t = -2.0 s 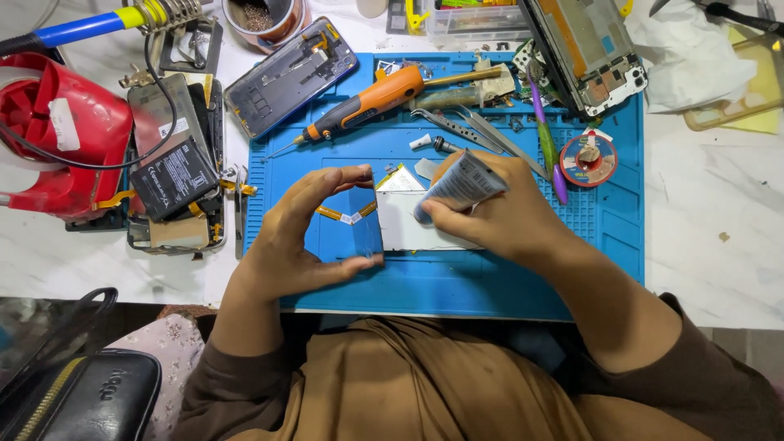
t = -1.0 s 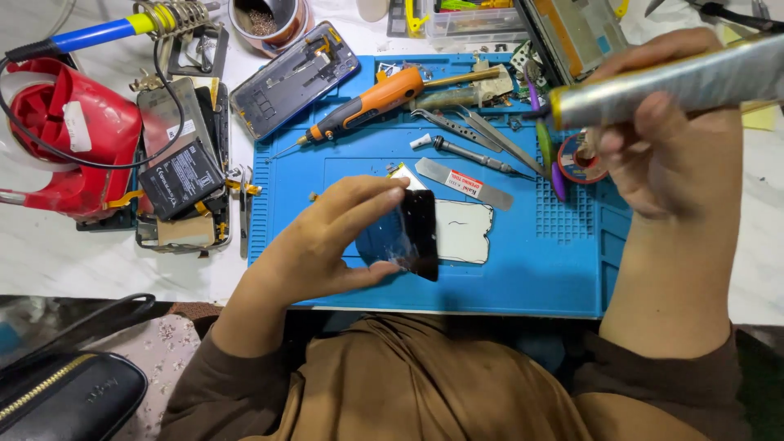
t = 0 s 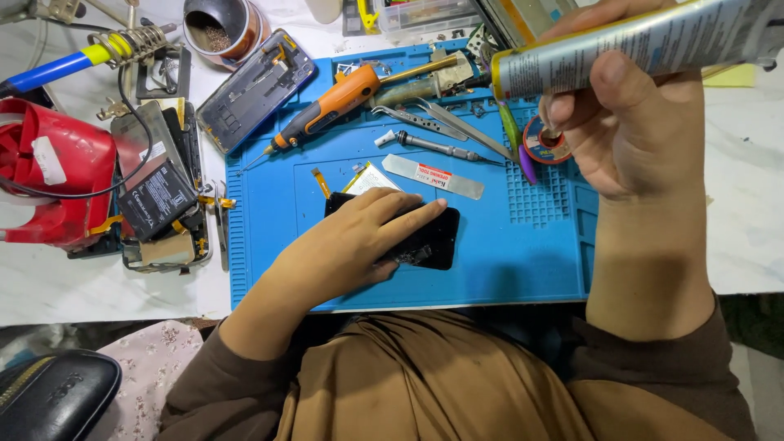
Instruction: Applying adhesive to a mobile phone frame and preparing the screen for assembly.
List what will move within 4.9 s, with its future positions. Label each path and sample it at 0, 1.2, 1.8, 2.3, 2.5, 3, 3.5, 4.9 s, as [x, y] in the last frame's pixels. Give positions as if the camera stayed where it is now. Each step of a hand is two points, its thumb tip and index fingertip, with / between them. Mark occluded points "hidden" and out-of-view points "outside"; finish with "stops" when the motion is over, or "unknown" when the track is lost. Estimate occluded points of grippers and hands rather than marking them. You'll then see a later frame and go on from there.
T-7000 glue tube: [631, 51] [531, 60] [505, 69] [509, 64] [526, 55] [512, 69] [488, 87] [479, 96]
black phone screen with flex cable: [394, 232] [384, 207] stops
small white glue cap: [385, 138] [385, 138] [369, 119] [353, 99] [313, 37] [349, 108] [364, 138] [379, 156]
left hand: [388, 253]/[441, 204] [364, 169]/[387, 127] [385, 147]/[382, 142] [359, 105]/[349, 96] [321, 42]/[306, 36] [358, 110]/[353, 90] [375, 142]/[373, 121] [376, 162]/[381, 138]
right hand: [599, 60]/[581, 34] [556, 72]/[544, 30] [502, 76]/[492, 68] [505, 65]/[490, 66] [530, 55]/[509, 36] [456, 107]/[465, 96] [457, 103]/[446, 91] [468, 111]/[440, 116]

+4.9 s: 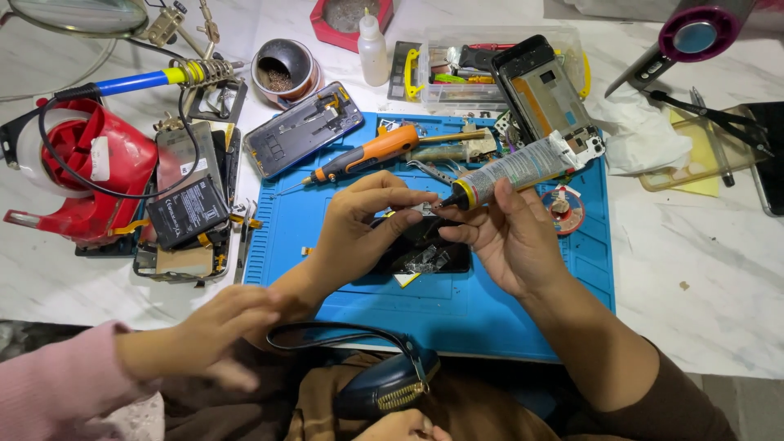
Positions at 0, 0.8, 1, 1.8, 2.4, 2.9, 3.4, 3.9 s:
left hand: [422, 211]/[431, 192] [393, 247]/[408, 226] [425, 213]/[435, 195] [427, 216]/[433, 199] [427, 217]/[434, 199] [427, 226]/[434, 208] [361, 327]/[379, 316] [428, 223]/[435, 203]
right hand: [501, 182]/[475, 181] [504, 186]/[476, 185] [504, 183]/[476, 181] [507, 185]/[479, 179] [505, 191]/[491, 178] stops

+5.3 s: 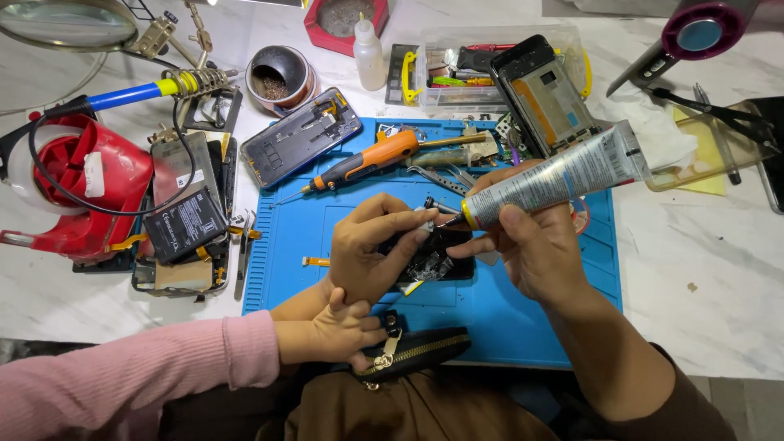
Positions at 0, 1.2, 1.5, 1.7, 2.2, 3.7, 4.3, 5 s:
T-7000 glue tube: [551, 179] [452, 181] [437, 192] [434, 195] [347, 249] stops
black zippered pouch with strap: [414, 353] [115, 421] [63, 440] outside [37, 372] [205, 255] [219, 284] [97, 294]
left hand: [428, 230]/[435, 213] [48, 261]/[66, 197] outside outside [104, 364]/[100, 316] [220, 281]/[122, 235] [276, 287]/[181, 225] [76, 284]/[82, 242]
right hand: [506, 211]/[506, 181] [459, 207]/[467, 173] [451, 220]/[467, 181] [447, 219]/[464, 175] [377, 282]/[368, 250] [272, 340]/[237, 279] [293, 291]/[288, 250] [316, 295]/[269, 265]

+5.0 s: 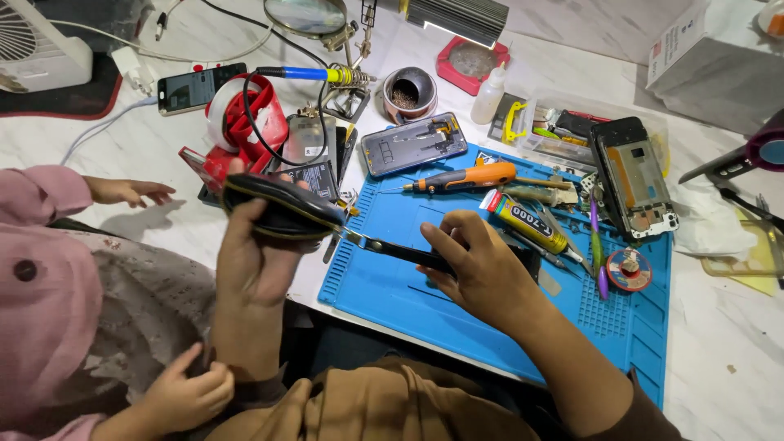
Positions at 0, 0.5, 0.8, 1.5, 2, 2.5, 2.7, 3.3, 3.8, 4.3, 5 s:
T-7000 glue tube: [529, 224] [529, 224] [529, 224] [529, 224] [529, 224] [529, 224] [529, 224] [529, 224] [529, 224] [529, 224] [560, 213]
black zippered pouch with strap: [284, 206] [179, 185] [160, 199] [102, 218] [82, 213] [86, 209] [90, 201] [112, 229] [112, 229] [112, 229] hidden
curved metal tweezers: [341, 225] [341, 225] [341, 225] [341, 225] [341, 225] [341, 225] [341, 225] [341, 225] [348, 201] [393, 198] [377, 212]
left hand: [258, 196]/[264, 166] [159, 210]/[191, 198] [141, 214]/[169, 196] [99, 233]/[112, 199] [222, 260]/[151, 262] [216, 252]/[177, 243] [297, 275]/[288, 243] [493, 178]/[496, 174] [358, 210]/[348, 201] [396, 187]/[405, 179] [515, 236]/[511, 230]
right hand: [426, 266]/[419, 223] [424, 259]/[416, 222] [423, 259]/[414, 224] [423, 262]/[416, 223] [478, 236]/[491, 190] [478, 245]/[483, 202] [485, 244]/[491, 201] [571, 216]/[573, 194] [585, 217]/[588, 192] [619, 198]/[622, 187] [536, 243]/[544, 223]

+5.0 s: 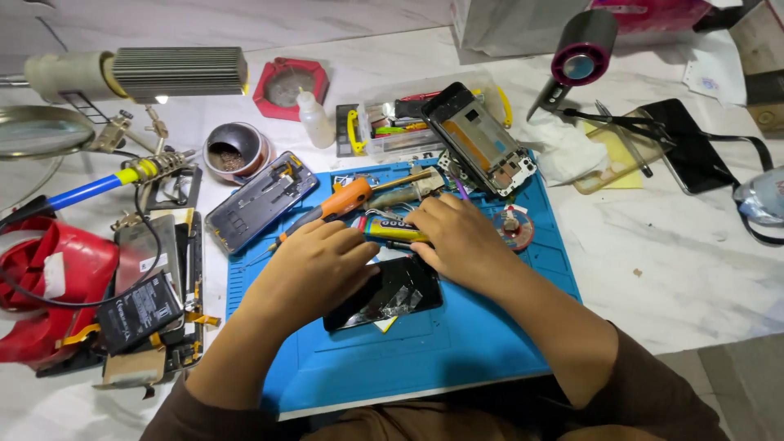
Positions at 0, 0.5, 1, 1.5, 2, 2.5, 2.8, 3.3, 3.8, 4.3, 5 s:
white perforated paper with stamp: [714, 66] [714, 66] [714, 66] [714, 66] [714, 66] [711, 61] [702, 65] [701, 65] [701, 67] [719, 73] [688, 72]
left hand: [375, 263]/[369, 258] [375, 351]/[385, 270] [368, 347]/[398, 261] [368, 332]/[403, 261] [373, 341]/[403, 256] stops
right hand: [415, 248]/[413, 225] [410, 233]/[412, 221] [408, 238]/[412, 229] [407, 237]/[412, 224] [678, 118]/[694, 103] [716, 91]/[706, 94] [699, 132]/[713, 108] [714, 125]/[714, 96] [725, 90]/[757, 71] [773, 93]/outside [729, 82]/[727, 92]

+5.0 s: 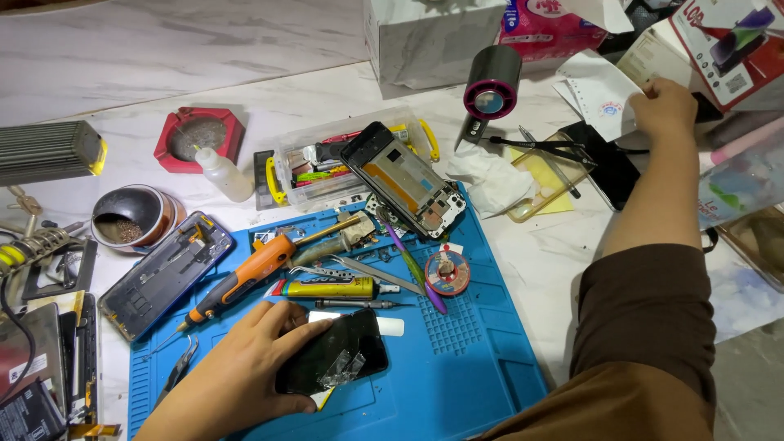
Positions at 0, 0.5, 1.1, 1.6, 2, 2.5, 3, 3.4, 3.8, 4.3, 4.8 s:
black phone screen with flex cable: [333, 353] [320, 364] outside stops
white perforated paper with stamp: [600, 94] [620, 48] outside [146, 339] [157, 374] [175, 361] [199, 408] [197, 384] outside [192, 440] [204, 425]
left hand: [316, 415]/[333, 321] [325, 402]/[323, 320] [211, 323]/[200, 244] [199, 292]/[202, 275] [256, 351]/[209, 252] [255, 312]/[256, 291] [211, 318]/[232, 315] [234, 328]/[237, 299] [166, 355]/[224, 344] [263, 350]/[263, 341] [270, 332]/[273, 323]
right hand: [640, 99]/[640, 108] [703, 33]/[701, 17] [305, 408]/[273, 275] [321, 331]/[324, 307] [339, 313]/[338, 261] [357, 269]/[346, 249] [357, 293]/[340, 284] [351, 289]/[332, 284] [383, 275]/[356, 284] [334, 317]/[334, 282] [321, 331]/[309, 315]

